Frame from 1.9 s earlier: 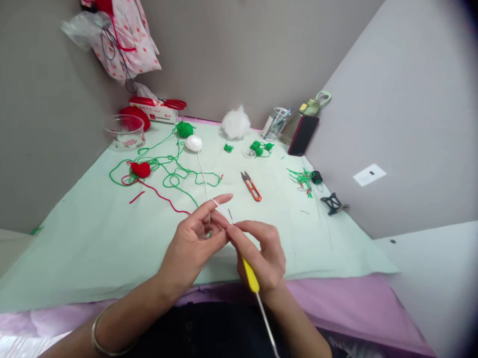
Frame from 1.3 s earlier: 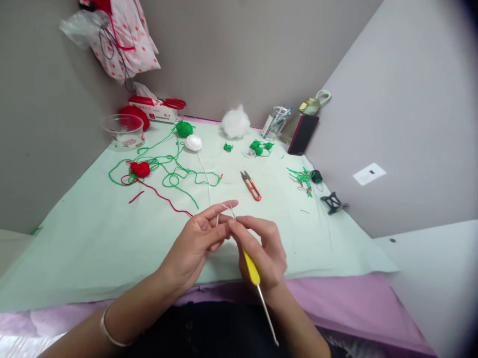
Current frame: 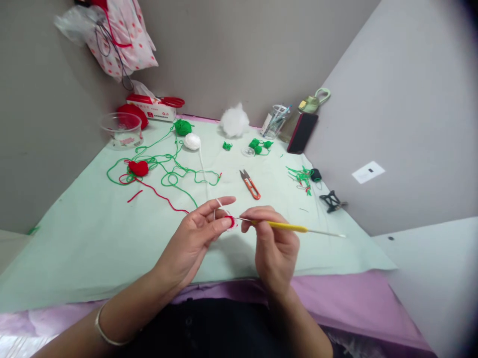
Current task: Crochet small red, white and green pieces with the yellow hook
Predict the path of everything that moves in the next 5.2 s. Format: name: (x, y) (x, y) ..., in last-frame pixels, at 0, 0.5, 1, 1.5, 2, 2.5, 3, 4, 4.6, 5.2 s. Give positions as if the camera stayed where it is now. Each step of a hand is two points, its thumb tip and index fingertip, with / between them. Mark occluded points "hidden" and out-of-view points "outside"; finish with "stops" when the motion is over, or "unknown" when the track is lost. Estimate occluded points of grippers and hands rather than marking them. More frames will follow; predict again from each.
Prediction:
yellow crochet hook: (286, 227) (286, 222) (291, 228) (280, 220) (285, 217) (275, 251) (254, 262) (292, 238) (288, 227) (286, 221)
right hand: (261, 221)/(248, 219) (265, 220)/(251, 220) (259, 222)/(247, 217) (257, 217)/(247, 215) (267, 217)/(253, 218) (250, 231)/(238, 224) (242, 229)/(233, 221) (262, 229)/(249, 221) (262, 223)/(249, 218) (264, 219)/(251, 217)

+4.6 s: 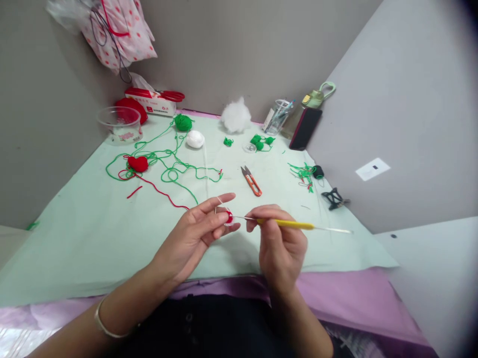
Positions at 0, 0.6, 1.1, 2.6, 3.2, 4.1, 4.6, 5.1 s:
yellow crochet hook: (290, 224) (287, 218) (285, 213) (279, 208) (288, 219) (281, 212) (295, 227) (297, 233)
right hand: (263, 220)/(249, 215) (265, 216)/(252, 214) (268, 213)/(253, 214) (266, 209)/(253, 212) (264, 217)/(251, 214) (265, 210)/(251, 211) (268, 222)/(253, 216) (262, 223)/(250, 217)

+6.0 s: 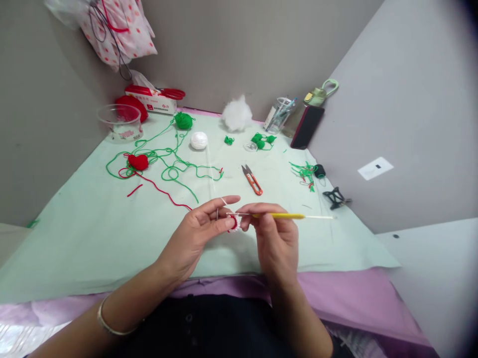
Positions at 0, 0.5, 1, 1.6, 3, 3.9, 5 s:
yellow crochet hook: (282, 216) (266, 255) (282, 228) (282, 214) (283, 224) (282, 208) (283, 252)
left hand: (239, 217)/(240, 198) (238, 216)/(235, 194) (243, 219)/(242, 197) (242, 219)/(240, 198) (239, 216)/(241, 197) (240, 219)/(243, 203) (229, 217)/(234, 204)
right hand: (260, 212)/(249, 210) (244, 232)/(232, 222) (249, 222)/(237, 214) (259, 212)/(247, 209) (263, 217)/(250, 214) (270, 208)/(257, 212) (249, 231)/(238, 223)

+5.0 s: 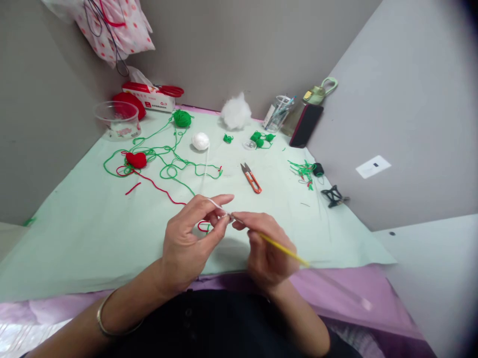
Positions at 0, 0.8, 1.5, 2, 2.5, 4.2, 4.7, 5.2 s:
yellow crochet hook: (284, 250) (294, 221) (285, 209) (285, 223) (274, 227) (302, 133) (298, 153) (293, 178)
small red and white crochet piece: (229, 219) (233, 224) (234, 227) (237, 223) (238, 226) hidden hidden hidden
white yarn ball: (200, 141) (200, 141) (200, 141) (200, 141) (200, 141) (199, 103) (190, 110) (190, 110)
left hand: (229, 215)/(234, 202) (239, 219)/(240, 196) (242, 230)/(252, 202) (245, 220)/(241, 194) (242, 218)/(235, 188) (204, 83)/(205, 87) (202, 121)/(197, 124) (192, 136)/(197, 135)
right hand: (249, 229)/(239, 220) (267, 217)/(255, 217) (275, 205)/(261, 212) (255, 216)/(245, 212) (243, 220)/(240, 215) (300, 152)/(297, 153) unknown

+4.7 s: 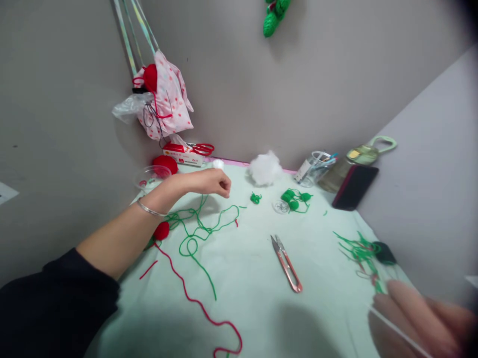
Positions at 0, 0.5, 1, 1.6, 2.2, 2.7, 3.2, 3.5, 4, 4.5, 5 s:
yellow crochet hook: (388, 338) outside outside outside outside hidden hidden hidden hidden hidden hidden
green yarn strand: (194, 257) (195, 254) (214, 272) (222, 323) (235, 317) (212, 309) (215, 323) (209, 313) (207, 311) (207, 311) (212, 307)
left hand: (229, 197)/(223, 198) (216, 215)/(222, 211) (207, 316)/(206, 321) outside outside outside unknown

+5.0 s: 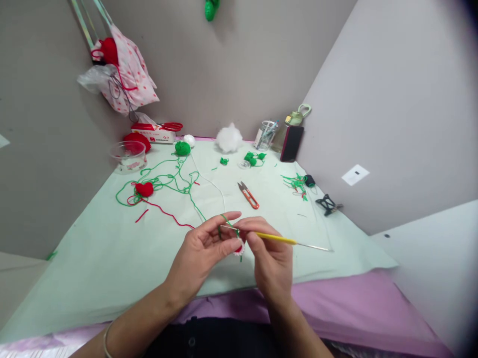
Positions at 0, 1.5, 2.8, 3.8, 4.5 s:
yellow crochet hook: (276, 238) (295, 290) (272, 301) (274, 235) (269, 232)
small red and white crochet piece: (238, 247) (233, 239) (233, 237) (247, 239) (245, 237)
right hand: (253, 230)/(243, 229) (255, 255)/(244, 252) (243, 256)/(235, 249) (256, 232)/(248, 231) (252, 233)/(246, 232)

